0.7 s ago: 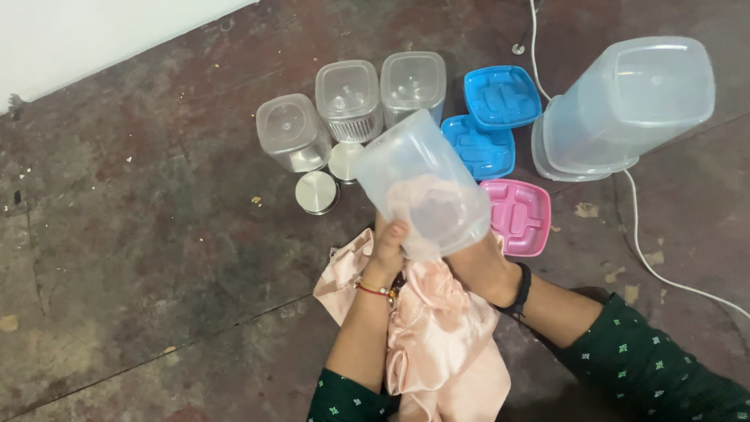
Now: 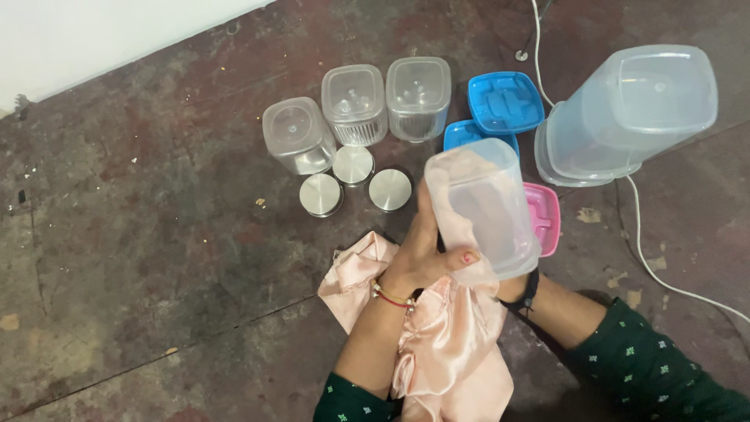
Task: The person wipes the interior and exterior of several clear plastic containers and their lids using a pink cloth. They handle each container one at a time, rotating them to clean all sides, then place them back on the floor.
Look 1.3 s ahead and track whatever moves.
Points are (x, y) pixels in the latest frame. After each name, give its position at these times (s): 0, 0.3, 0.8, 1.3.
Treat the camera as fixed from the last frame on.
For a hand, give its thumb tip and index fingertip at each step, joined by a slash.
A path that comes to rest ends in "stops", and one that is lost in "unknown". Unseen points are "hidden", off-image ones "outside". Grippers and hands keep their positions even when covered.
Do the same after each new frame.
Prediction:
translucent plastic container: (483, 211) (490, 221) (501, 211) (478, 212)
left hand: (475, 256)/(444, 163) (476, 275)/(465, 185) (451, 236)/(466, 193) (458, 248)/(435, 179)
right hand: (441, 238)/(441, 197) (447, 254)/(446, 208) (454, 254)/(452, 200) (455, 252)/(458, 187)

